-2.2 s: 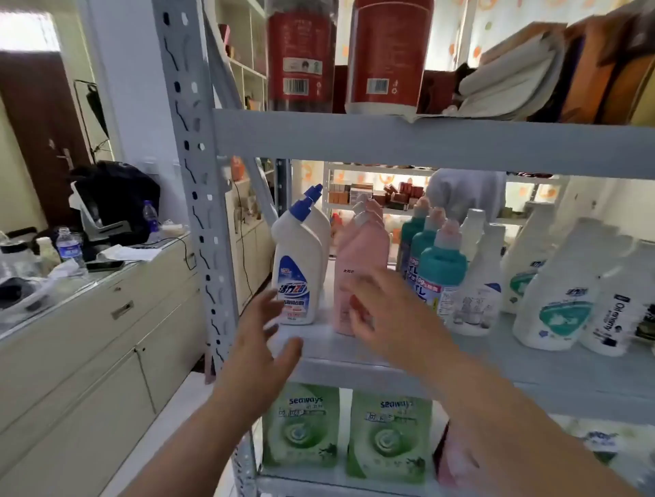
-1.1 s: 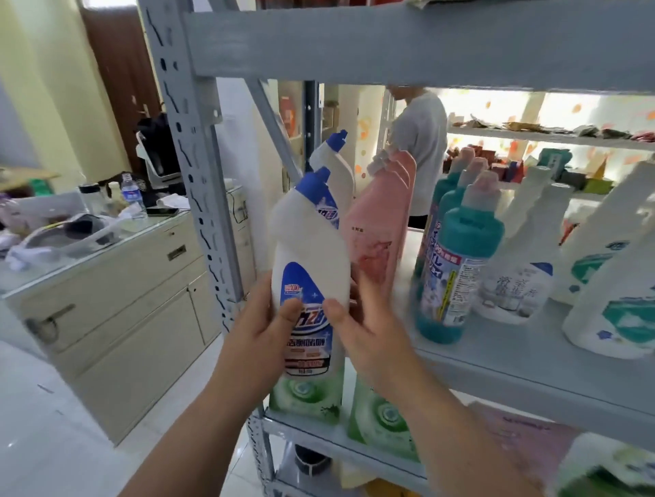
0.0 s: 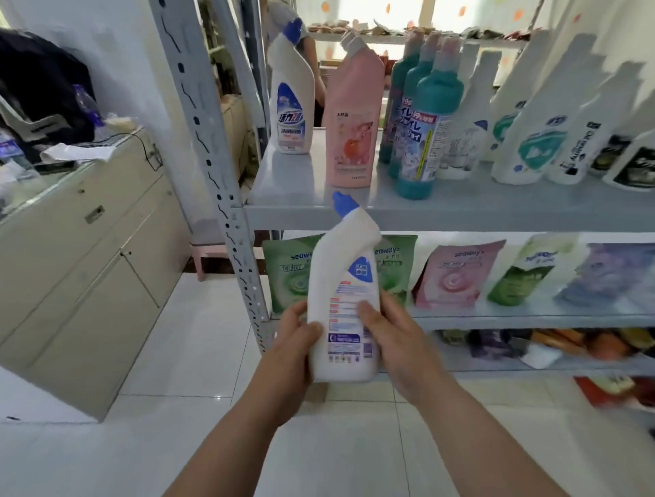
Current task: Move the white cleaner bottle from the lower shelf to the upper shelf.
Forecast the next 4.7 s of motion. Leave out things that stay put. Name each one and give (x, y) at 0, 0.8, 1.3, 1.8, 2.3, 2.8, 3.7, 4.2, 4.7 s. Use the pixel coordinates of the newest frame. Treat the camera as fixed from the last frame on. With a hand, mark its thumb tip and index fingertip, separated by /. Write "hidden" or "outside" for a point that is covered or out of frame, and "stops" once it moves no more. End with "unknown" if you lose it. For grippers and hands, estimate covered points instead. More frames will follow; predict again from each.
white cleaner bottle with blue cap: (345, 297) (377, 333) (393, 322) (387, 365) (306, 320) (339, 164) (359, 124) (347, 137) (311, 133)
white cleaner bottle with blue cap: (292, 94) (292, 94) (292, 94) (292, 94) (292, 94) (292, 94) (291, 97) (271, 131) (265, 198)
left hand: (320, 329)/(324, 299) (373, 346)/(364, 348) (400, 361)/(368, 332) (391, 397)/(376, 369) (287, 353)/(294, 338) (288, 170)/(296, 168) (298, 113)/(284, 110) (286, 157)/(260, 144) (275, 225)/(258, 205)
right hand: (350, 301)/(348, 288) (374, 332)/(399, 289) (435, 249)/(430, 271) (422, 263)/(419, 277) (316, 326)/(333, 286) (339, 171)/(368, 119) (363, 126)/(394, 86) (342, 138)/(373, 101) (298, 132)/(326, 60)

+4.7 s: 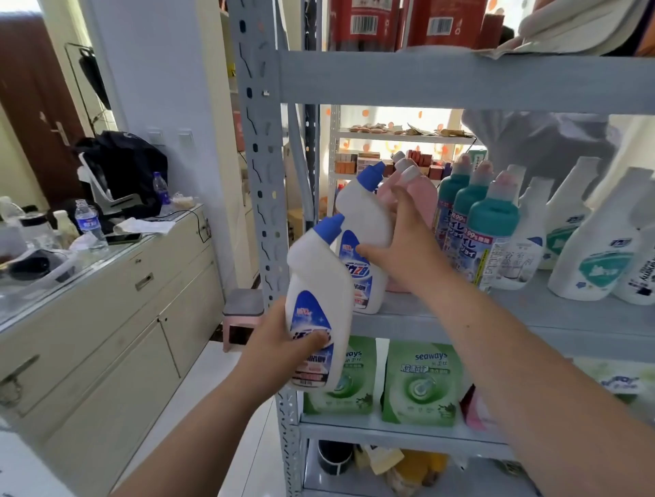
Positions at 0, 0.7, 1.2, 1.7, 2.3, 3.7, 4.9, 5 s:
white cleaner bottle with blue cap: (363, 241) (340, 211) (346, 209) (349, 206) (364, 189) stops
white cleaner bottle with blue cap: (318, 307) (335, 301) (334, 289) (328, 294) (340, 419) outside outside outside
left hand: (326, 336)/(311, 315) (344, 328)/(328, 306) (343, 312)/(327, 293) (339, 317)/(321, 298) (336, 446)/(330, 396) outside outside outside
right hand: (355, 246)/(385, 186) (339, 211)/(331, 165) (349, 190)/(342, 154) (351, 182)/(349, 165) (358, 418)/(369, 370) outside outside outside

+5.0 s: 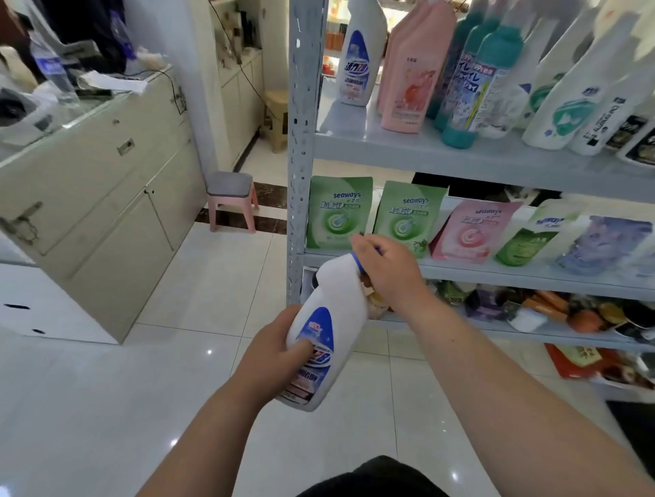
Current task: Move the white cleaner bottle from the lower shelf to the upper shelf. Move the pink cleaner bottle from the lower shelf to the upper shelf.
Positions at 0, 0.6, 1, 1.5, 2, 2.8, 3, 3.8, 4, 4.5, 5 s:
white cleaner bottle with blue cap: (325, 330) (356, 213) (404, 79) (372, 55) (362, 54) stops
pink cleaner bottle: (414, 72) (414, 72) (414, 72) (414, 72) (415, 73) (412, 76) (413, 80) (409, 199) (394, 217) (435, 257) (461, 242)
left hand: (315, 339)/(321, 313) (341, 228)/(338, 218) (386, 107)/(381, 92) (356, 88)/(359, 70) (351, 78)/(341, 65) (378, 128)/(369, 128) (377, 131)/(368, 133) (385, 214)/(388, 194) (391, 219)/(385, 209) (420, 241)/(435, 240) (439, 244)/(452, 250)
right hand: (353, 237)/(368, 266) (365, 214)/(372, 191) (398, 104)/(419, 69) (399, 95)/(417, 66) (394, 107)/(423, 86) (400, 107)/(419, 93) (404, 114)/(422, 98) (409, 219)/(415, 194) (407, 238)/(404, 209) (460, 242)/(432, 247) (484, 236)/(474, 213)

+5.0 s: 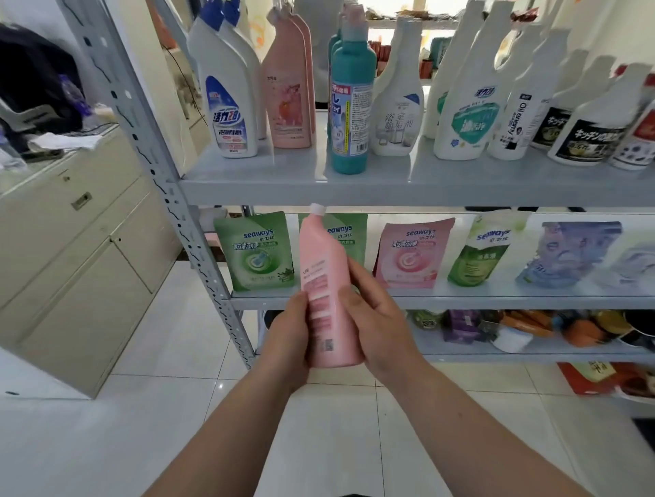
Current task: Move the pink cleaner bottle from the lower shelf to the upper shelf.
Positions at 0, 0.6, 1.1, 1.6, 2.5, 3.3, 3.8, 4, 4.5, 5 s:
pink cleaner bottle: (327, 292) (314, 313) (308, 316) (318, 329) (284, 306) (247, 257) (236, 170) (278, 124) (312, 97) (309, 110)
pink cleaner bottle: (287, 87) (287, 87) (287, 87) (287, 87) (287, 87) (287, 87) (287, 87) (287, 87) (296, 79) (303, 87)
left hand: (312, 293)/(333, 297) (313, 303)/(362, 332) (316, 320)/(328, 312) (326, 344)/(308, 325) (285, 309)/(280, 302) (233, 293)/(239, 284) (223, 213)/(218, 194) (247, 150)/(259, 142) (297, 69)/(266, 14) (308, 82)/(294, 73)
right hand: (335, 288)/(335, 257) (306, 311)/(344, 261) (295, 311)/(303, 281) (351, 243)/(340, 261) (291, 273)/(308, 237) (249, 285)/(253, 269) (233, 193)/(247, 171) (268, 138)/(284, 115) (307, 122)/(319, 99) (303, 135)/(316, 108)

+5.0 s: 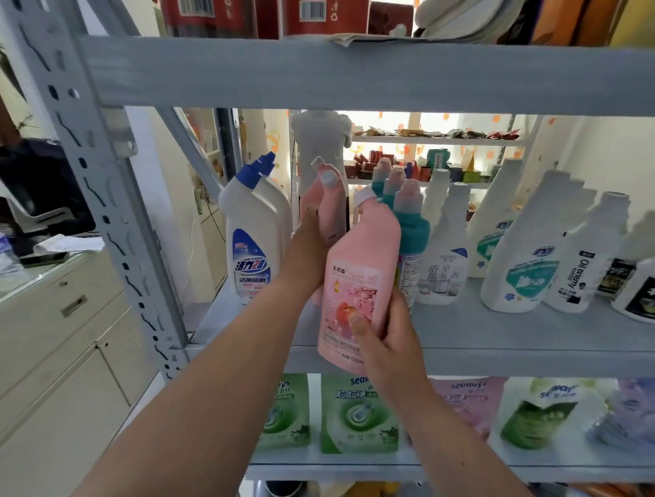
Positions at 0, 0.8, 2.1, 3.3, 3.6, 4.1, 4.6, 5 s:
pink cleaner bottle: (358, 287) (321, 257) (295, 236) stops
pink cleaner bottle: (330, 220) (236, 265) (236, 308) outside outside outside outside outside
left hand: (345, 234)/(328, 222) (248, 284)/(218, 238) (235, 371)/(233, 338) outside outside outside outside outside
right hand: (348, 312)/(364, 279) (302, 291)/(330, 260) (273, 375)/(271, 344) outside outside outside outside outside

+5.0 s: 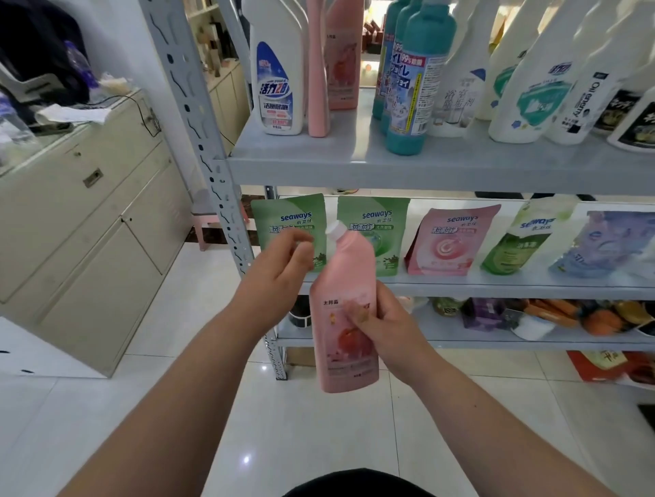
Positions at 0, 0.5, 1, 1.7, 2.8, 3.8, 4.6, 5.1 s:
pink cleaner bottle: (345, 313) (346, 311) (314, 243) (409, 72) (450, 59) (416, 87) (350, 49) (345, 70)
pink cleaner bottle: (343, 54) (343, 54) (343, 54) (343, 54) (347, 55) (359, 64) (275, 86) (277, 88)
left hand: (309, 242)/(316, 248) (332, 212)/(319, 241) (295, 274)/(307, 271) (361, 54)/(367, 55) (358, 38)/outside (365, 80)/(337, 37) (291, 104)/(259, 57) (285, 105)/(264, 76)
right hand: (342, 301)/(343, 285) (340, 303)/(344, 278) (309, 233)/(312, 225) (406, 63)/(417, 47) (453, 55)/(453, 42) (407, 94)/(424, 77) (337, 70)/(366, 28) (344, 19)/outside

